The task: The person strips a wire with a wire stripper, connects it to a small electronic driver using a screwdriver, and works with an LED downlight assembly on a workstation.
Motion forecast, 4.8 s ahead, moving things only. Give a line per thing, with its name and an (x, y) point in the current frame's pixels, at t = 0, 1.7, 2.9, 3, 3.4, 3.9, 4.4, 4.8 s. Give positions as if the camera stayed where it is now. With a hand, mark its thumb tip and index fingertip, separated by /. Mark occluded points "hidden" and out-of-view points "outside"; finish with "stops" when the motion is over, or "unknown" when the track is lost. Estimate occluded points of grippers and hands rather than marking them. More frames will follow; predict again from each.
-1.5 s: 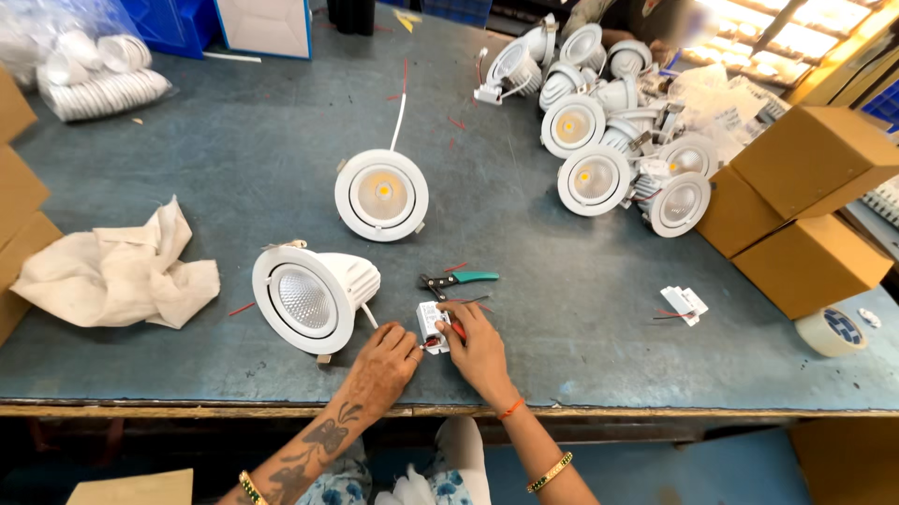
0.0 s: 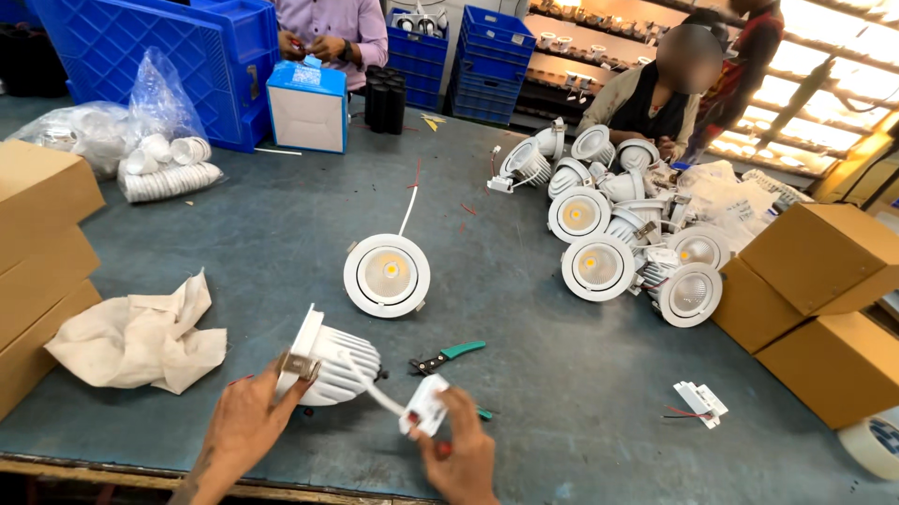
white LED downlight: (330, 362) (350, 247) (461, 180) stops
white LED downlight: (386, 275) (386, 275) (305, 378) (300, 380) (293, 377) (281, 397) (303, 404) (301, 391)
green-handled wire stripper: (441, 363) (441, 363) (441, 363) (441, 363) (481, 366) (464, 354) (500, 411) (446, 447)
orange-handled screwdriver: (444, 449) hidden (523, 415) stops
left hand: (306, 382)/(294, 359) (364, 261)/(357, 260) (284, 440)/(319, 323) (289, 432)/(319, 323) (409, 319)/(404, 308) (402, 402)/(416, 391) (420, 427)/(431, 419) (410, 405)/(416, 402)

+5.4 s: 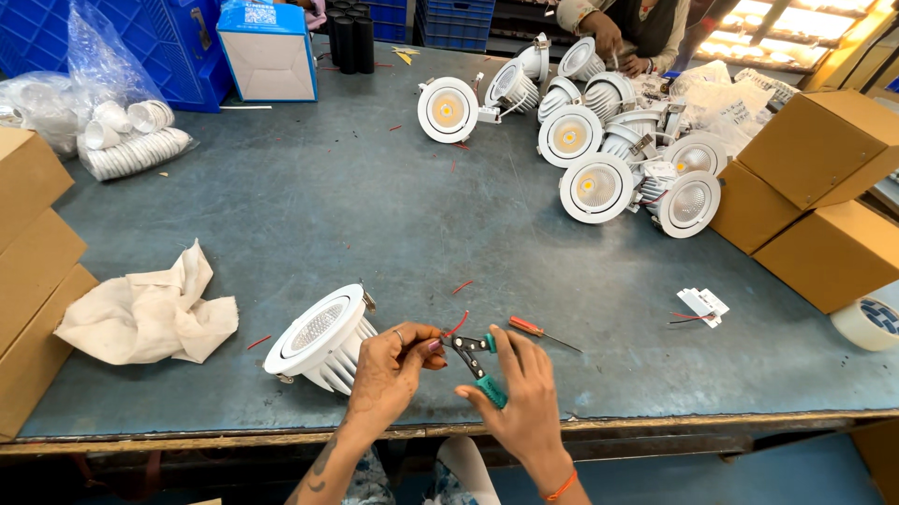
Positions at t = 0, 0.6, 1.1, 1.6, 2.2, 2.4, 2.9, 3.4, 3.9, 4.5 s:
green-handled wire stripper: (476, 362) (478, 360) (482, 363) (480, 357) (480, 347) (476, 341) (503, 324) stops
left hand: (432, 342)/(440, 337) (437, 341)/(447, 338) (442, 336)/(450, 331) (439, 336)/(448, 335) (438, 337)/(446, 329) (428, 334)/(433, 323) (431, 342)/(432, 335) (428, 353)/(423, 347) stops
right hand: (454, 390)/(495, 327) (464, 386)/(488, 338) (469, 373)/(474, 357) (462, 384)/(491, 328) (465, 364)/(495, 337) (453, 360)/(487, 318) (442, 336)/(446, 337) (441, 333)/(443, 340) (437, 351)/(442, 356) (469, 370)/(490, 311)

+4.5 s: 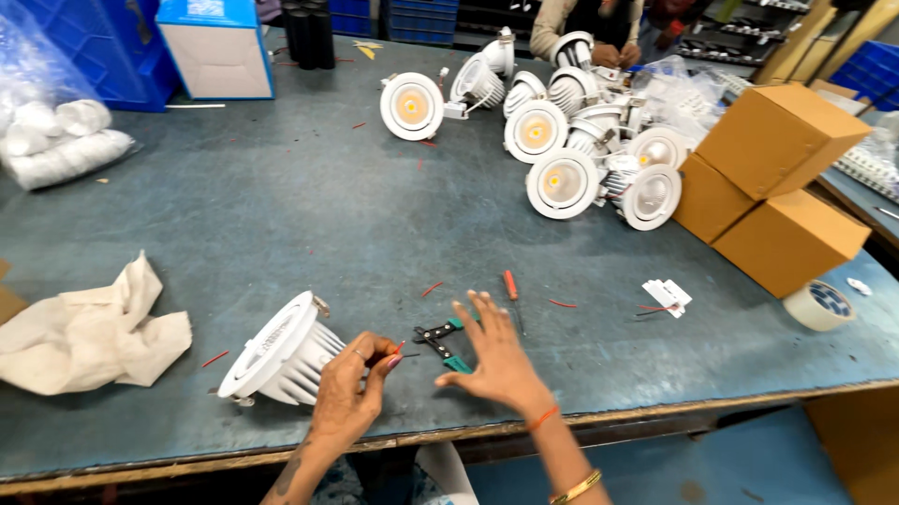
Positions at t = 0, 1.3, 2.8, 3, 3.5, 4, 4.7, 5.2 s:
green-handled wire stripper: (441, 341) (393, 374) (389, 386) (392, 386) (406, 383) (442, 351) (433, 340) (412, 393)
left hand: (396, 357)/(392, 353) (385, 358)/(393, 352) (379, 360)/(384, 354) (379, 360)/(384, 354) (381, 359)/(388, 354) (394, 362)/(395, 349) (405, 378)/(413, 359) (389, 360)/(398, 355)
right hand: (438, 376)/(458, 313) (413, 400)/(431, 351) (401, 404)/(434, 361) (404, 404)/(434, 362) (420, 391)/(432, 358) (439, 365)/(431, 355) (425, 357)/(422, 353) (410, 407)/(436, 361)

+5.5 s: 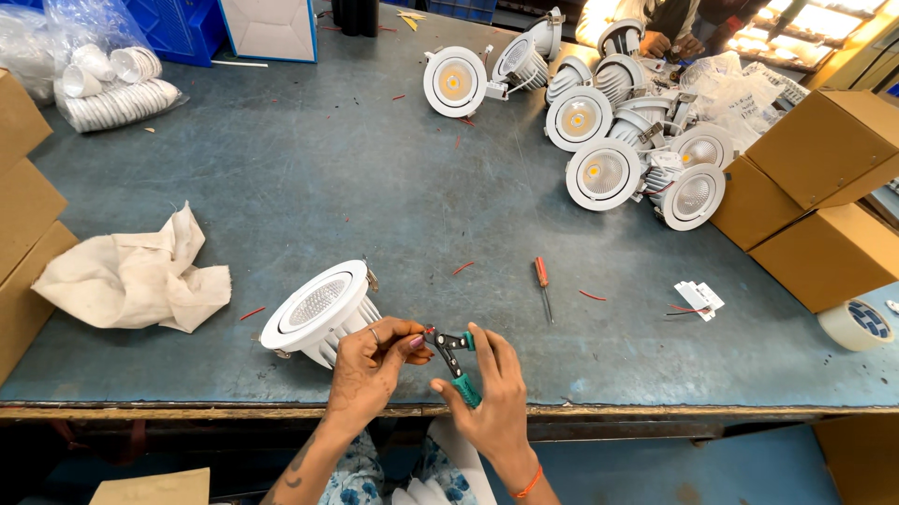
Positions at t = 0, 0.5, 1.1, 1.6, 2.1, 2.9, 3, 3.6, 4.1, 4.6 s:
green-handled wire stripper: (455, 362) (461, 365) (469, 334) (467, 323) (458, 317) (448, 331) (444, 334) (415, 345) stops
left hand: (417, 339)/(426, 333) (423, 346)/(429, 341) (430, 350)/(422, 328) (421, 339)/(422, 330) (413, 334)/(419, 324) (400, 322)/(402, 318) (393, 319)/(396, 316) (386, 320)/(391, 314) stops
right hand: (431, 383)/(474, 326) (435, 381)/(473, 347) (450, 348)/(444, 341) (446, 322)/(448, 328) (436, 316)/(435, 322) (418, 331)/(429, 320) (411, 342)/(436, 315) (393, 357)/(427, 322) (398, 355)/(433, 328) (402, 355)/(436, 332)

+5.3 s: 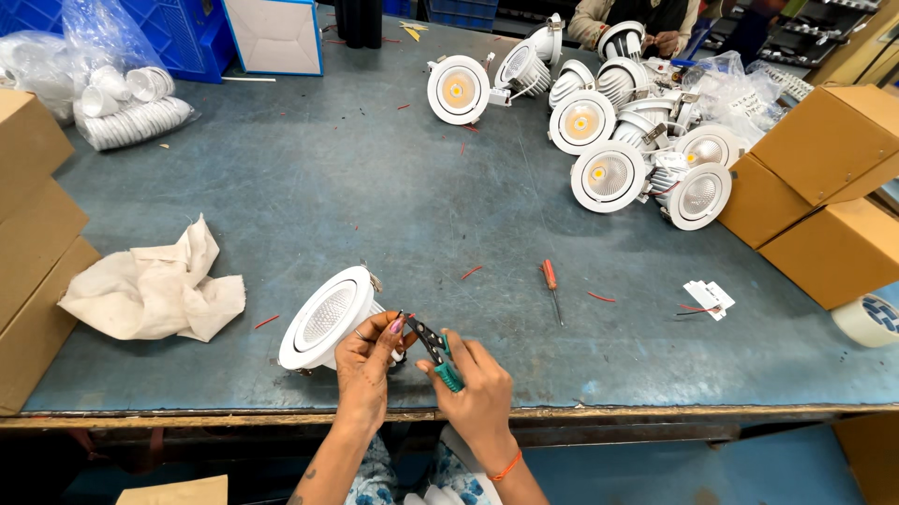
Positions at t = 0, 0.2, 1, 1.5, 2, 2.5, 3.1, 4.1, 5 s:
green-handled wire stripper: (440, 352) (439, 354) (458, 342) (447, 352) (451, 351) (455, 352) (492, 311) (499, 312) (499, 312)
left hand: (397, 326)/(404, 319) (397, 326)/(405, 320) (406, 327)/(411, 318) (407, 330)/(412, 318) (407, 330)/(413, 320) (409, 331)/(414, 321) (410, 332)/(419, 329) (433, 346)/(434, 343) (437, 346)/(433, 343)
right hand: (420, 363)/(446, 333) (422, 366)/(439, 335) (442, 359)/(470, 317) (430, 369)/(466, 320) (438, 362)/(468, 328) (440, 364)/(463, 335) (465, 337)/(482, 309) (461, 337)/(451, 348) (453, 333)/(452, 358)

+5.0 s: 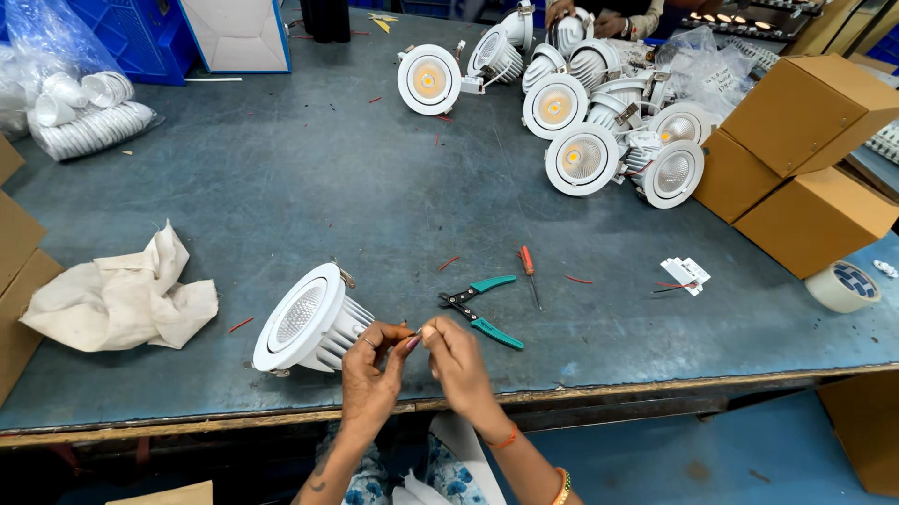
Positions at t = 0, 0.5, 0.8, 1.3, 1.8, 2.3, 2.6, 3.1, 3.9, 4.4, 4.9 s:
white LED downlight: (310, 321) (310, 321) (310, 321) (310, 321) (310, 320) (308, 326) (305, 326) (307, 295) (312, 309) (333, 300) (333, 300)
small white LED driver: (685, 274) (685, 274) (685, 274) (685, 274) (685, 274) (689, 272) (575, 271) (446, 333) stops
left hand: (413, 338)/(410, 336) (410, 337)/(411, 334) (411, 338)/(411, 336) (410, 335)/(412, 332) (393, 328)/(393, 320) (399, 351)/(398, 345) (405, 353)/(406, 349) (402, 343)/(407, 337) (393, 359)/(394, 344) (414, 350)/(419, 341) (413, 347)/(419, 340)
right hand: (428, 325)/(429, 350) (419, 335)/(422, 329) (424, 329)/(426, 338) (430, 333)/(435, 334) (468, 319)/(469, 324) (679, 272)/(703, 254) (589, 291)/(591, 265) (471, 330)/(450, 306) (313, 303)/(321, 260) (473, 270)/(474, 254) (532, 264)/(535, 254)

